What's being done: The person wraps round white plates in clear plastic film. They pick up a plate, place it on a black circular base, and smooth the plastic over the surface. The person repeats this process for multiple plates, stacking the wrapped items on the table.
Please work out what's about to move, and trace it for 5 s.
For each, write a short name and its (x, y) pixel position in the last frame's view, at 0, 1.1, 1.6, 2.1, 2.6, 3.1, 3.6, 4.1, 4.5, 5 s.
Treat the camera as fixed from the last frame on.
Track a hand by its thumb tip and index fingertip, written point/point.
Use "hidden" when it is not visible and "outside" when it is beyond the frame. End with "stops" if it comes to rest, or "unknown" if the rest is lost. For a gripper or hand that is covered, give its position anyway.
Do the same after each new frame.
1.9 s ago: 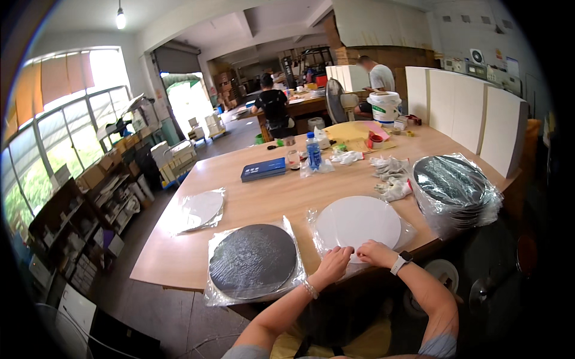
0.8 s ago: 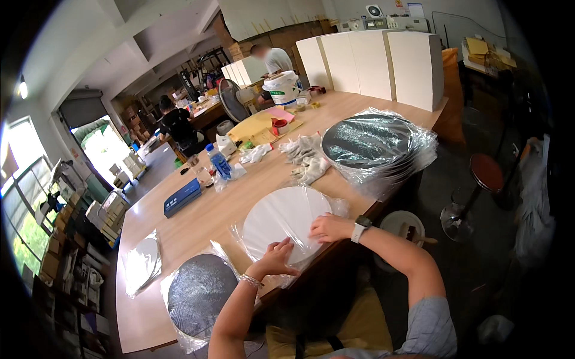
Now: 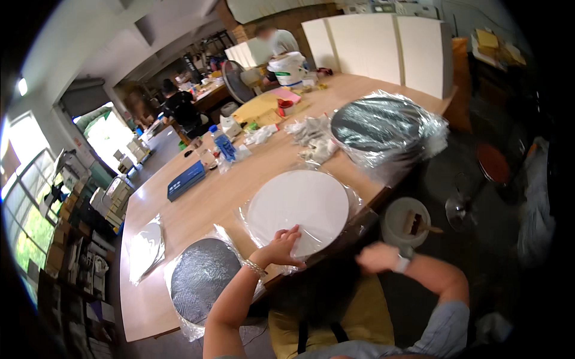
left hand: (304, 265)/(301, 233) (311, 252)/(313, 240) (327, 246)/(329, 233) (318, 244)/(319, 234) (313, 250)/(318, 238) (315, 250)/(319, 238) (314, 250)/(319, 238) (314, 250)/(320, 236) (312, 250)/(319, 233) (321, 251)/(323, 232)
right hand: (359, 268)/(356, 256) (343, 240)/(341, 235) (350, 238)/(346, 214) (346, 242)/(339, 228) (339, 242)/(331, 239) (332, 242)/(328, 243) (327, 244)/(323, 247) (328, 245)/(323, 247) (328, 244)/(324, 246) (339, 235)/(333, 243)

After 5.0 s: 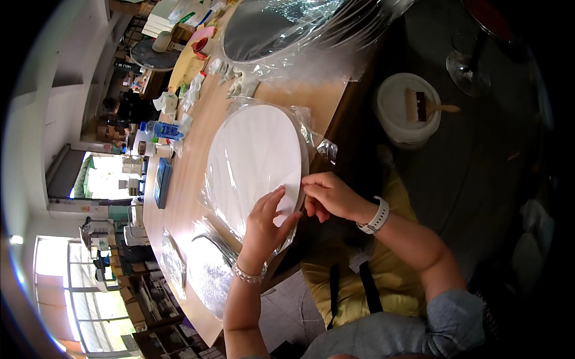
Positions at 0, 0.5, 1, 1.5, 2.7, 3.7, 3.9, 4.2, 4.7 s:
left hand: (295, 214)/(285, 190) (290, 212)/(284, 194) (289, 213)/(284, 196) (292, 215)/(284, 197) (290, 216)/(281, 194) (287, 214)/(282, 192) (285, 215)/(281, 192) (277, 211)/(281, 195) (285, 216)/(282, 197)
right hand: (307, 188)/(303, 201) (308, 193)/(296, 194) stops

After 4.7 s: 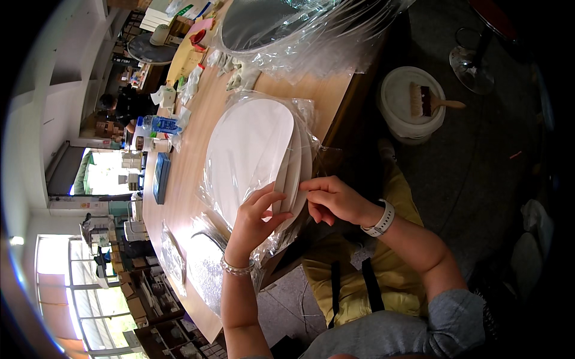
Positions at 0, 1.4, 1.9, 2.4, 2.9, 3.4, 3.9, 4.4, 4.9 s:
white round disc: (250, 162) (250, 160) (250, 161) (251, 165) (224, 190) (240, 279) (240, 325) outside (209, 44)
left hand: (287, 213)/(284, 194) (290, 214)/(285, 194) (282, 208)/(287, 192) (290, 211)/(286, 181) (311, 223)/(301, 200) (312, 213)/(288, 190) (313, 190)/(305, 176) (332, 228)/(318, 210) (246, 297)/(238, 293)

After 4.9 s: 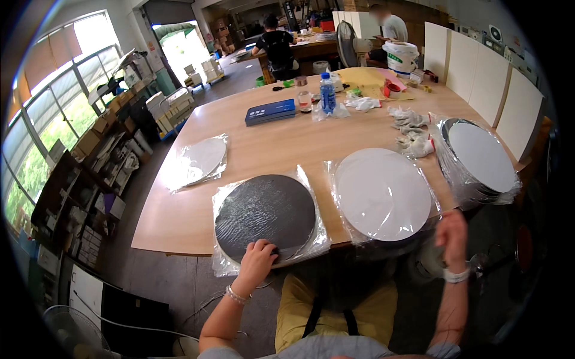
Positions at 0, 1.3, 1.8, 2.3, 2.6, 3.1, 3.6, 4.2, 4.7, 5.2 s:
clear plastic bag of black discs: (268, 221) (263, 224) (261, 223) (267, 223) (271, 223) (273, 223) (281, 223) (284, 224) stops
left hand: (276, 256)/(275, 247) (256, 288)/(259, 281) (244, 283)/(243, 270) (272, 261)/(276, 246) (274, 271)/(278, 245) (266, 270)/(269, 247) (258, 266)/(262, 254) (276, 262)/(278, 249) (272, 263)/(272, 247) (271, 257)/(271, 247)
right hand: (452, 217)/(443, 216) (279, 240)/(269, 231) (280, 245)/(275, 234) (305, 271)/(303, 269) (320, 264)/(316, 259) (321, 280)/(324, 281) (306, 264)/(302, 255) (302, 259)/(298, 245) (307, 262)/(305, 257) (307, 261)/(303, 254)

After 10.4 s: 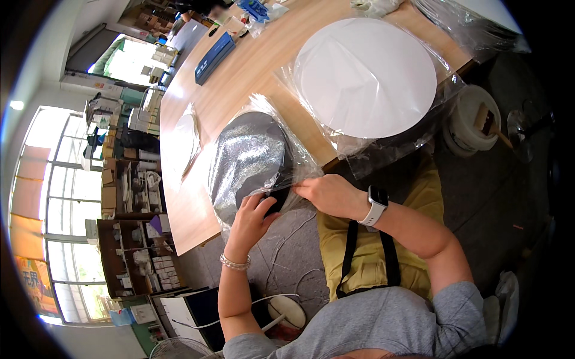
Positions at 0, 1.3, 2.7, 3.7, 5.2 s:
black round disc: (248, 169) (248, 168) (248, 170) (234, 179) (436, 174)
left hand: (277, 214)/(274, 199) (268, 212)/(275, 197) (267, 212)/(271, 194) (276, 214)/(268, 203) (355, 153)/(343, 150)
right hand: (312, 194)/(305, 193) (312, 193)/(305, 192) (305, 199)/(293, 192) (272, 193)/(275, 189) (492, 223)/(498, 220)

